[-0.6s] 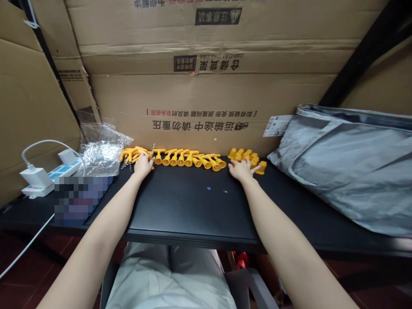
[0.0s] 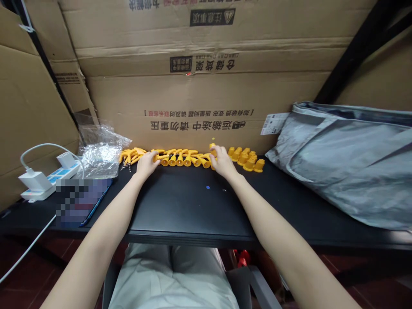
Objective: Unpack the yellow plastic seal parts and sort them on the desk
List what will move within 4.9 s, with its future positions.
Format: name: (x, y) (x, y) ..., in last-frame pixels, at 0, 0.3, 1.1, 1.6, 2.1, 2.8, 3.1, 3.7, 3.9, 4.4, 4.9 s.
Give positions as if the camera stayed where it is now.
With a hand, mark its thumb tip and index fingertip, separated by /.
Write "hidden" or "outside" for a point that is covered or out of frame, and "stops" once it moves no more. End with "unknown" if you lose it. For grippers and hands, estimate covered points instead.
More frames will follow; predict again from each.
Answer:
yellow T-handle corkscrew: (156, 158) (163, 161) (165, 161) (166, 159) (168, 162) stops
yellow flared plastic sleeve: (214, 150) (191, 161) (192, 160) (184, 158) (184, 161) stops
left hand: (158, 160)/(158, 154) (162, 163)/(164, 156) (162, 164)/(163, 157) (164, 163)/(164, 156) stops
right hand: (211, 155)/(209, 150) (194, 165)/(191, 159) (196, 163)/(192, 159) (183, 161)/(180, 156) (184, 164)/(184, 159) (185, 165)/(189, 158) (184, 154)/(190, 165) (185, 156)/(187, 166) (183, 162)/(185, 158) (187, 152)/(188, 166) (183, 159)/(186, 160)

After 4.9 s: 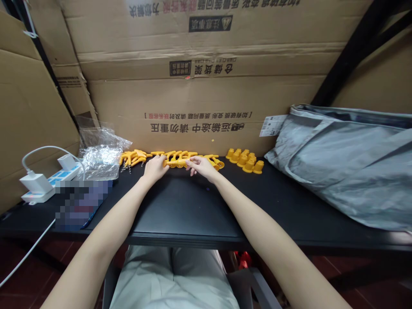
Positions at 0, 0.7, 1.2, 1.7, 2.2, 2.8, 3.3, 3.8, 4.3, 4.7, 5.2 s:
yellow T-handle corkscrew: (170, 163) (170, 163) (170, 163) (171, 162) (172, 154) (206, 157) stops
yellow flared plastic sleeve: (183, 163) (183, 162) (183, 162) (184, 162) (188, 156) (214, 157) stops
yellow T-handle corkscrew: hidden hidden hidden hidden hidden hidden hidden (133, 155) (133, 155) (137, 147) (153, 159)
left hand: (166, 165)/(167, 159) (167, 160)/(169, 160) (167, 159)/(168, 159) (168, 159)/(168, 158) (168, 158)/(167, 149) (155, 156)/(156, 153) (142, 166)/(146, 159) (143, 163)/(142, 160) (141, 156)/(141, 156) (140, 146)/(134, 141) (159, 153)/(158, 151)
right hand: (183, 161)/(186, 162) (186, 161)/(186, 159) (185, 159)/(187, 160) (186, 155)/(189, 163) (192, 150)/(195, 155) (216, 162)/(213, 155) (209, 168)/(209, 157) (210, 164)/(211, 154) (208, 164)/(212, 152) stops

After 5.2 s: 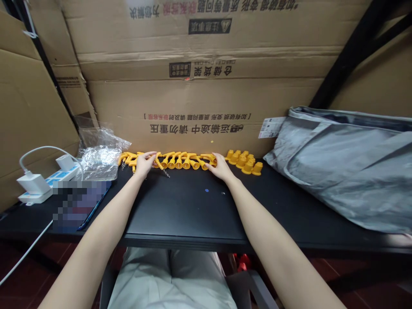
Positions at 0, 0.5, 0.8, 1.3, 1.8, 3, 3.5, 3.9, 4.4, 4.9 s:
yellow T-handle corkscrew: (152, 160) (160, 164) (161, 163) (161, 162) (161, 162) (165, 163) stops
yellow flared plastic sleeve: hidden hidden hidden (242, 160) (195, 158) (183, 163) stops
left hand: (158, 154)/(157, 152) (161, 168)/(167, 161) (161, 168)/(166, 161) (163, 166)/(164, 160) (164, 166)/(164, 160) stops
right hand: (205, 164)/(210, 153) (240, 159)/(246, 150) (246, 166)/(253, 161) (230, 165)/(235, 161) (199, 161)/(195, 157) (187, 165)/(180, 160) (188, 165)/(190, 158) (190, 153)/(191, 169) (188, 156)/(191, 168) (186, 166)/(186, 158)

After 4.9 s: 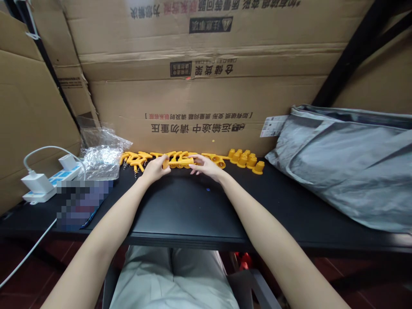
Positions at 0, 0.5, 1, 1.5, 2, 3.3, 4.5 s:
right hand: (188, 165)/(187, 157) (188, 156)/(191, 166) (187, 161)/(186, 157) (187, 160)/(187, 162) (187, 156)/(187, 163) (187, 153)/(191, 169) (187, 159)/(186, 159)

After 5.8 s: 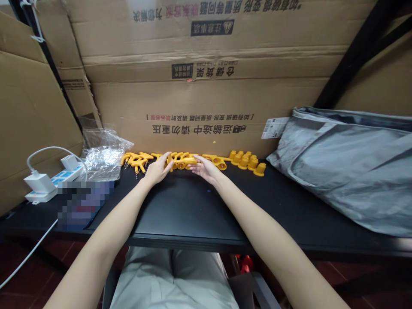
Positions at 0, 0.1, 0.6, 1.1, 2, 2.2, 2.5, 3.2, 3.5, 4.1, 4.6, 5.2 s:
yellow T-handle corkscrew: (173, 160) (176, 155) (201, 149) (205, 155) stops
yellow flared plastic sleeve: (188, 160) (192, 156) (208, 156) (210, 160) stops
yellow T-handle corkscrew: hidden hidden hidden hidden hidden (142, 163) (141, 159) (142, 152) (147, 152) (153, 157) (156, 160) (157, 160)
left hand: (171, 162)/(170, 153) (169, 161)/(168, 152) (168, 161)/(167, 154) (154, 158)/(157, 155) unknown
right hand: (193, 155)/(192, 159) (198, 152)/(197, 156) (205, 160)/(208, 155) (207, 163)/(207, 157) (205, 165)/(207, 155) (205, 165)/(207, 155) (206, 160)/(209, 151) (237, 166)/(238, 162) (234, 168)/(234, 165) (237, 163)/(241, 158) (238, 166)/(242, 162) (235, 167)/(238, 165)

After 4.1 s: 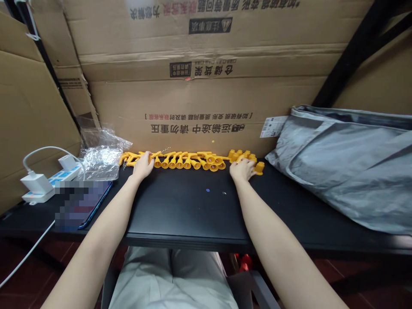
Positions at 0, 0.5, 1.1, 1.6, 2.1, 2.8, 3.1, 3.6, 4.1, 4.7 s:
yellow T-handle corkscrew: (151, 157) (154, 159) (155, 159) (159, 161) (162, 162) (164, 163) (167, 164) stops
yellow flared plastic sleeve: (242, 159) (243, 159) (242, 161) (218, 147) (191, 157) (188, 160) stops
left hand: (153, 159)/(153, 155) (155, 162)/(156, 158) (156, 163)/(157, 158) (158, 164)/(158, 159) (161, 165)/(162, 161) (165, 166)/(166, 161) (167, 168)/(168, 162) stops
right hand: (236, 162)/(239, 158) (237, 165)/(241, 161) (234, 167)/(237, 164) (215, 150)/(217, 144) (193, 162)/(189, 155) (191, 164)/(187, 157) (187, 166)/(186, 159) (186, 163)/(187, 158) (185, 157)/(191, 166) (188, 154)/(192, 164)

